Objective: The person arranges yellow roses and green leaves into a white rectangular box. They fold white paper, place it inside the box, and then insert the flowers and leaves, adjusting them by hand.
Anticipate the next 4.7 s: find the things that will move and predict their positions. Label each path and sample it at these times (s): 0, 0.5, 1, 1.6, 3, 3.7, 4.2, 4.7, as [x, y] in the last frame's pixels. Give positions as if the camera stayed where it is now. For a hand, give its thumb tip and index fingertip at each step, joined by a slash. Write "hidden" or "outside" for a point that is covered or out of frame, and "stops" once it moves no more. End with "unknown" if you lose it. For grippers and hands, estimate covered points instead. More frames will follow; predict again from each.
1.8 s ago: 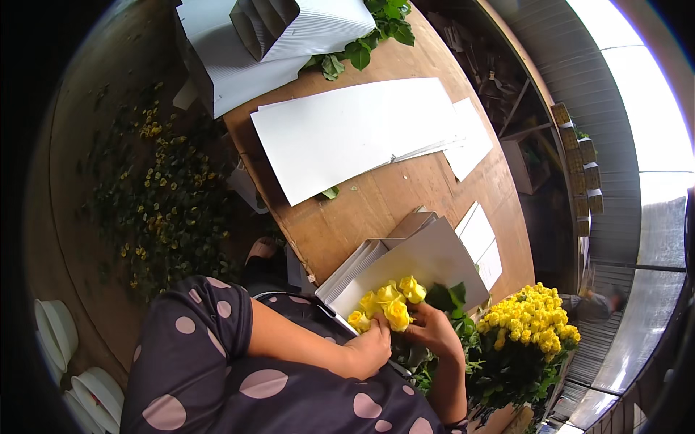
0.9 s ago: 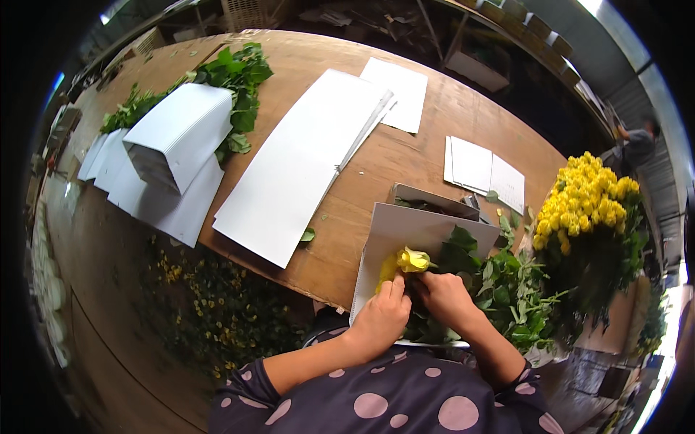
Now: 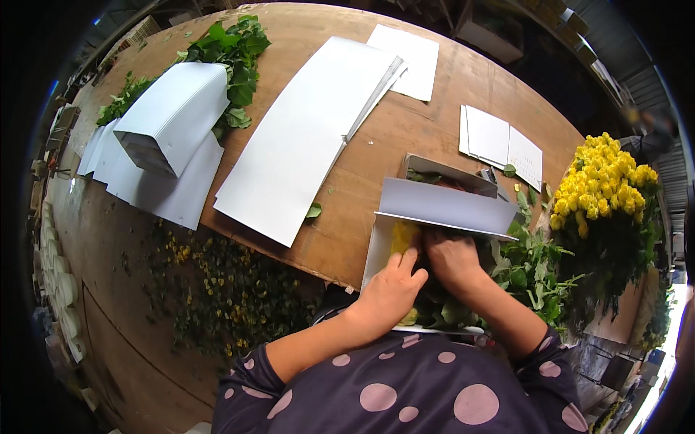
bunch of yellow roses with leafy stems: [497, 273] [498, 285] [497, 279] [505, 282] [509, 281] [520, 281] stops
white corrugated paper wrapper: [429, 225] [429, 225] [429, 225] [429, 225] [429, 225] [429, 225] [429, 225] [428, 273]
white square card: [486, 136] [486, 136] [488, 131] [543, 123] [426, 269] [415, 272] [416, 263] [413, 245]
stack of white square cards: [483, 138] [483, 138] [488, 136] [488, 162] stops
left hand: [410, 285]/[418, 276] [399, 291]/[410, 284] [397, 289]/[407, 282] [409, 279]/[413, 276] [389, 264]/[396, 217] [358, 227]/[374, 200] [428, 304]/[449, 253] [424, 283]/[444, 247]
right hand: [431, 244]/[429, 233] [493, 153]/[497, 140] [474, 143]/[480, 129] [581, 157]/[578, 147] [442, 326]/[446, 282] [437, 324]/[442, 281] [435, 317]/[441, 279] [398, 338]/[411, 314]

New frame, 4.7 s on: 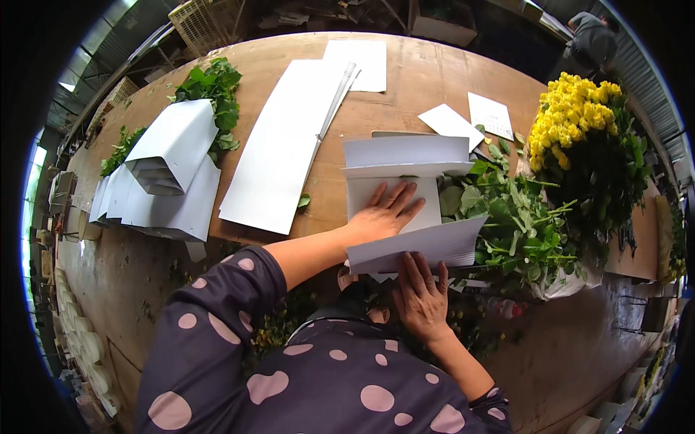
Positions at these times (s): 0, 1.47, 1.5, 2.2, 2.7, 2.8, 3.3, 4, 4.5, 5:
white corrugated paper wrapper: [410, 222] [412, 227] [413, 227] [409, 224] [411, 223] [413, 224] [412, 223] [405, 224] [419, 211] [419, 211]
grey plier stapler: hidden hidden hidden [457, 146] [469, 160] [483, 151] [496, 236] [464, 147] [359, 170] [323, 239]
left hand: [411, 235]/[419, 196] [436, 236]/[439, 230] [436, 236]/[440, 230] [409, 267]/[420, 241] [393, 262]/[408, 232] [392, 262]/[411, 231] [390, 271]/[412, 230] [399, 263]/[412, 230] [401, 264]/[394, 221] [324, 278]/[322, 233]
right hand: [398, 291]/[403, 262] [397, 208]/[393, 208] [398, 208]/[392, 209] [410, 225]/[387, 198] [472, 178]/[477, 163] [499, 172]/[504, 166] [514, 259]/[515, 253] [468, 199]/[452, 190] [369, 192]/[346, 178] [358, 198]/[354, 161]

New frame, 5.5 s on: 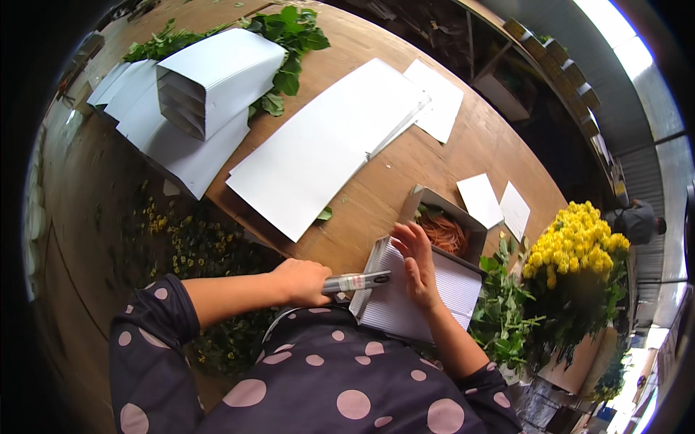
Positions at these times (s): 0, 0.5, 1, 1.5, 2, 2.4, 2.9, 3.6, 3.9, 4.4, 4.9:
white corrugated paper wrapper: [418, 295] [413, 296] [410, 292] [418, 294] [422, 296] [455, 308] [415, 297] [434, 307] [444, 312] [422, 308] [419, 310]
grey plier stapler: [354, 282] [351, 245] [359, 249] [341, 319] [334, 312] [450, 291] [466, 326] [483, 338] [510, 308] [502, 295] [492, 290]
left hand: [325, 300]/[320, 284] [352, 251]/[350, 263] [364, 253]/[364, 258] [324, 328]/[347, 321] [306, 305]/[313, 297] [411, 327]/[405, 261] [454, 262]/[447, 258] [422, 253]/[420, 251] [475, 284]/[470, 270] [460, 284]/[458, 276] [461, 283]/[459, 276]
right hand: [405, 258]/[412, 221] [393, 232]/[402, 242] [396, 225]/[403, 238] [397, 220]/[403, 235] [392, 219]/[397, 232] [397, 330]/[418, 287] [450, 354]/[442, 350] [471, 366]/[463, 358] [508, 331]/[517, 322] [513, 299]/[514, 284] [506, 290]/[505, 278]

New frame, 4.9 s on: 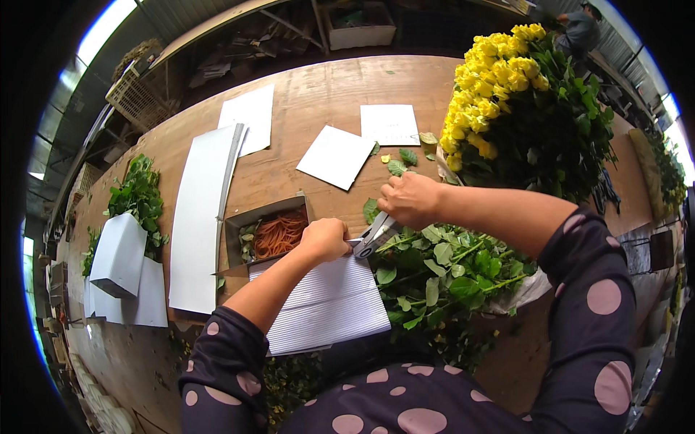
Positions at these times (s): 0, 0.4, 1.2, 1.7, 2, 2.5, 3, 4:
bunch of yellow roses with leafy stems: [434, 271] [434, 271] [434, 271] [434, 271] [434, 271] [434, 271] [434, 271] [412, 257]
white corrugated paper wrapper: [324, 304] [321, 293] [315, 283] [302, 297] [313, 295] stops
grey plier stapler: [376, 232] [402, 202] [404, 334] [415, 290] [350, 185] [333, 187] [350, 180] [350, 180]
left hand: [346, 250]/[342, 244] [348, 250]/[345, 230] [372, 312]/[371, 312] [356, 338]/[353, 331] [287, 221]/[283, 217] [269, 218]/[268, 221] [251, 220]/[249, 219] [436, 200]/[410, 206]
right hand: [402, 214]/[393, 203] [439, 208]/[432, 197] [397, 347]/[404, 341] [432, 311]/[434, 294] [363, 199]/[368, 175] [343, 196]/[347, 178] [282, 225]/[287, 208] [497, 325]/[490, 329]

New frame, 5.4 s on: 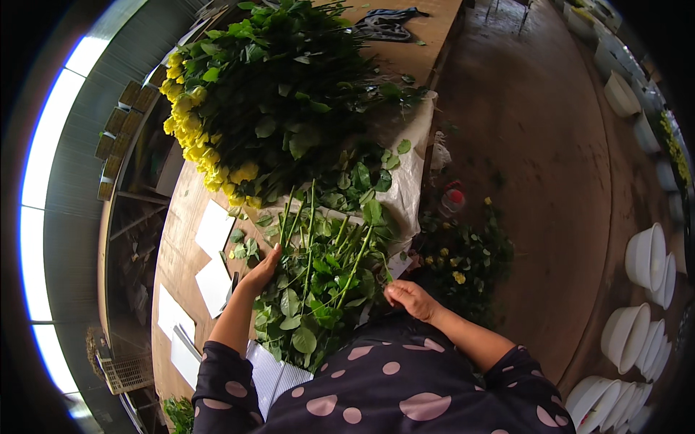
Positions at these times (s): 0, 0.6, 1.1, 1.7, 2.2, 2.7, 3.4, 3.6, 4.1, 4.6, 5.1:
bunch of yellow roses with leafy stems: [315, 293] [319, 298] [317, 298] [317, 295] [316, 297] [324, 296] [326, 293] [327, 293] [329, 299] [326, 296] [312, 295]
right hand: [389, 289]/[391, 302] [360, 330]/[360, 331] [401, 282]/[394, 288] [385, 297]/[376, 293] [378, 312]/[376, 309] [375, 301]/[362, 299] [364, 302]/[354, 296] [363, 299]/[345, 295] [337, 283]/[353, 286] [339, 275]/[357, 280] [348, 283]/[370, 284]

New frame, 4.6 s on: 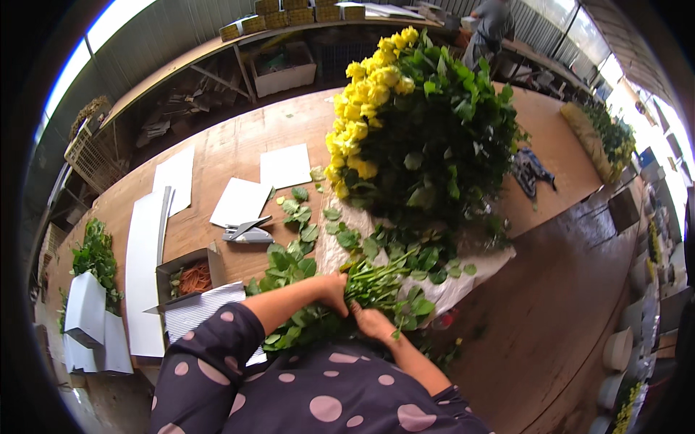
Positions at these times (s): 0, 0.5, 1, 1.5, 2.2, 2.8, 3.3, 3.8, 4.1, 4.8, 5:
bunch of yellow roses with leafy stems: [320, 304] [312, 292] [298, 297] [284, 303] [286, 293] [281, 292] [282, 288] [290, 287] [286, 290] [293, 290] [278, 313]
white corrugated paper wrapper: [206, 317] [206, 317] [206, 317] [189, 321] [189, 320] [198, 329] stops
left hand: [342, 317]/[341, 279] [344, 313]/[341, 286] [337, 326]/[333, 292] [320, 317]/[319, 276] [333, 288]/[327, 264] [322, 295]/[328, 280] [322, 293]/[320, 273] [327, 291]/[327, 276] [326, 285]/[327, 275] [341, 294]/[332, 278] [183, 289]/[182, 286]
right hand: [352, 302]/[352, 315] [350, 312]/[358, 326] [344, 277]/[340, 266] [342, 325]/[329, 313] [336, 301]/[341, 316] [261, 230]/[260, 214] [324, 331]/[333, 323] [369, 226]/[374, 223] [372, 228]/[373, 221] [279, 230]/[277, 224] [218, 289]/[216, 291]

